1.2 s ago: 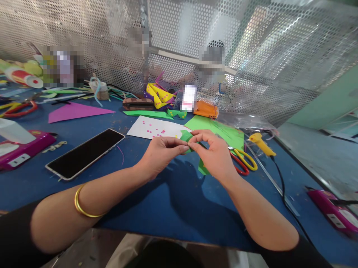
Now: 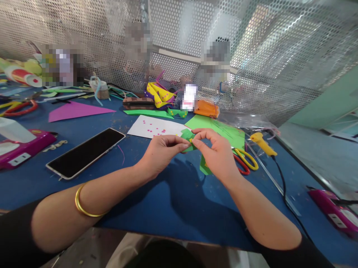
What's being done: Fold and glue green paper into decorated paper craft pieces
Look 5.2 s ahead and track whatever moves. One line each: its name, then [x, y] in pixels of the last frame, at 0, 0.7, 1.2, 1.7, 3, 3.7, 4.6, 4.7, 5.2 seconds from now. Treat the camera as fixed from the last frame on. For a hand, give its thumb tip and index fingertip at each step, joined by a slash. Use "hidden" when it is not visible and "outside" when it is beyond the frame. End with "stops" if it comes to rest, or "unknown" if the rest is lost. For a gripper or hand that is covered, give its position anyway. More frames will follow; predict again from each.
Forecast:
small folded green paper with yellow dots: [188, 141] [186, 144] [188, 146] [189, 147] [184, 151] [184, 152] [184, 153] [183, 155] [184, 158]
left hand: [189, 145]/[190, 146] [188, 143]/[185, 132] [189, 145]/[188, 134] [191, 146]/[188, 134] [186, 139]/[187, 136] [185, 143]/[187, 137] [183, 137]/[186, 141] [183, 138]/[185, 142] [181, 149]/[184, 150]
right hand: [194, 140]/[194, 143] [192, 141]/[194, 145] [192, 139]/[194, 143] [193, 139]/[196, 144] [191, 145]/[191, 140] [190, 147]/[190, 141] [190, 149]/[189, 144] [189, 151]/[188, 146] [188, 153]/[186, 149]

